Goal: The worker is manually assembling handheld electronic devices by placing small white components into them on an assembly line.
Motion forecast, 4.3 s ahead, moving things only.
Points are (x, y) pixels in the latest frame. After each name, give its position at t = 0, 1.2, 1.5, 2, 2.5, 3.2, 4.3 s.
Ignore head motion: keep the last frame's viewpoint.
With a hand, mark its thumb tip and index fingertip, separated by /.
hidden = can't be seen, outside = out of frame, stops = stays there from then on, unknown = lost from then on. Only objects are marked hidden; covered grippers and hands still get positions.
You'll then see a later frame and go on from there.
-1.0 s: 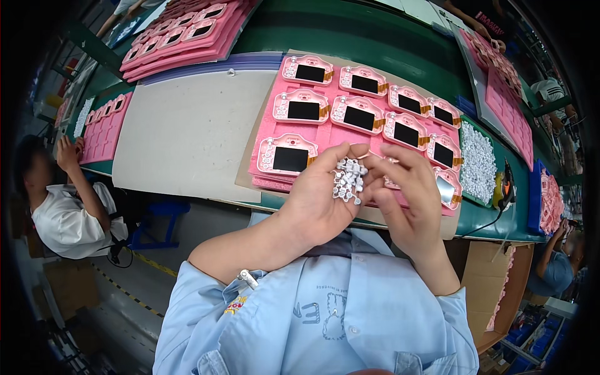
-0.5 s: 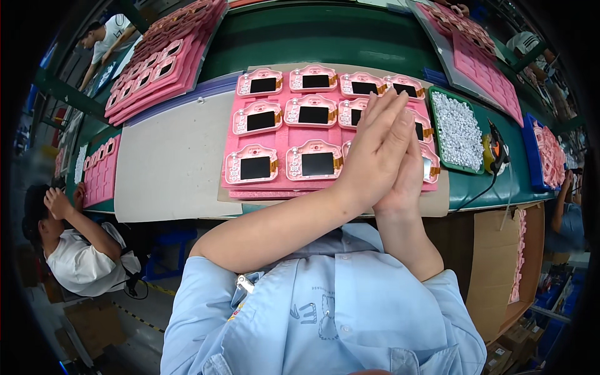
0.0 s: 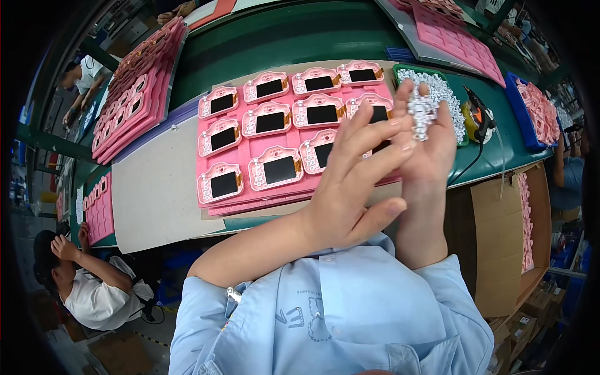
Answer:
left hand: (403, 199)/(412, 149) (301, 269)/(314, 259) (300, 265)/(316, 256) (297, 248)/(297, 244) (297, 237)/(304, 227) (310, 236)/(314, 228) (277, 261)/(273, 261)
right hand: (439, 102)/(424, 90) (436, 123)/(428, 113) (432, 126)/(422, 116) (422, 132)/(413, 123) (429, 151)/(421, 137) (414, 161)/(406, 147) (308, 257)/(316, 259)

